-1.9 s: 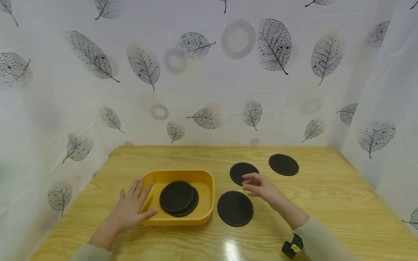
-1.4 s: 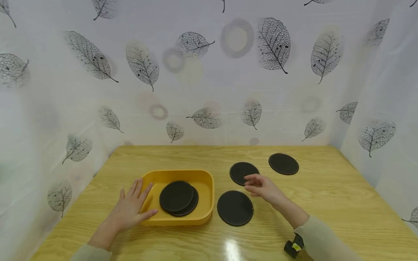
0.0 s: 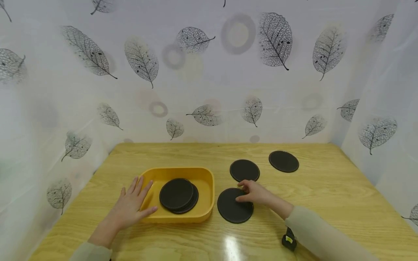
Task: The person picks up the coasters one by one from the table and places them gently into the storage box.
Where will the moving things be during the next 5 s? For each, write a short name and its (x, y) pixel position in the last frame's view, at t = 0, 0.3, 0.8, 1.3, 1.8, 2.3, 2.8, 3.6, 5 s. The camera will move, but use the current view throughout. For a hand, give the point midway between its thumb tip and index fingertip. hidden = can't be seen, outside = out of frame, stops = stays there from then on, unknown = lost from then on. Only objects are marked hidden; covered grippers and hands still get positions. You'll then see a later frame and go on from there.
round black coaster: (235, 205) (236, 205) (237, 208) (238, 209) (239, 208) (240, 209) (241, 203) (232, 188) (189, 181)
right hand: (237, 193) (235, 196) (237, 201) (239, 202) (239, 197) (243, 196) (247, 191) (240, 178) (198, 171)

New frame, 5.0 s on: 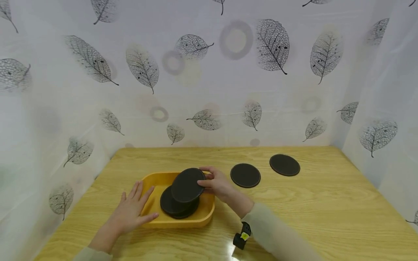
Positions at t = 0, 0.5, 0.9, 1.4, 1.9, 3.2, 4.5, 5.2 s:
round black coaster: (189, 185) (184, 186) (183, 188) (175, 197) stops
right hand: (198, 175) (193, 175) (193, 176) (196, 178) (213, 177) (261, 178) (282, 155) (291, 156)

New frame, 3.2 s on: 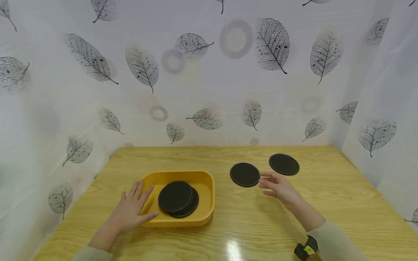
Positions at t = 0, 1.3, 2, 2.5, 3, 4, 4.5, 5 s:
round black coaster: (284, 164) (284, 164) (284, 164) (283, 164) (283, 171) (284, 182) (281, 181) (276, 181)
right hand: (261, 177) (282, 155) (290, 156) (291, 163) (290, 171) (289, 177) (288, 175) (285, 174)

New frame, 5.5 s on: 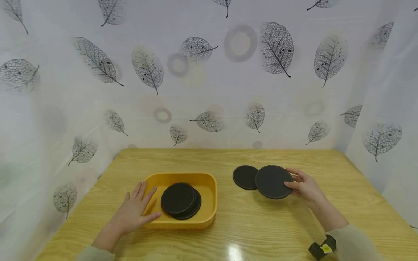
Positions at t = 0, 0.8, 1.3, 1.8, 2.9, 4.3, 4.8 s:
round black coaster: (274, 182) (247, 180) (219, 180) (195, 184) (182, 189) (178, 197) (178, 197)
right hand: (284, 174) (259, 173) (229, 172) (206, 174) (191, 178) (192, 179) (210, 176)

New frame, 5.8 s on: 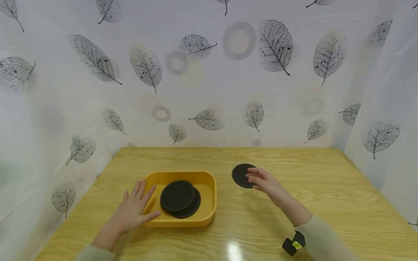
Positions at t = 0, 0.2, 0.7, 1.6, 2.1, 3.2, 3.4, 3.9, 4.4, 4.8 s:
round black coaster: (247, 175) (247, 175) (247, 175) (247, 175) (247, 175) (250, 182) (250, 184) (252, 185) (252, 183) (250, 182)
right hand: (249, 173) (252, 170) (258, 159) (256, 162) (252, 169) (254, 177) (255, 179) (256, 178) (258, 174) (258, 172)

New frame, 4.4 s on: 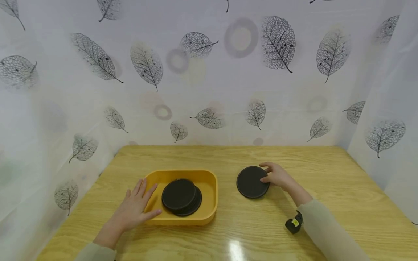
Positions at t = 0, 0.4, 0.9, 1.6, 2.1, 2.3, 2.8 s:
round black coaster: (253, 182) (251, 181) (232, 173) (193, 180) (183, 185) (183, 186) (181, 192)
right hand: (260, 173) (260, 171) (243, 166) (203, 172) (193, 174) (192, 175) (198, 175)

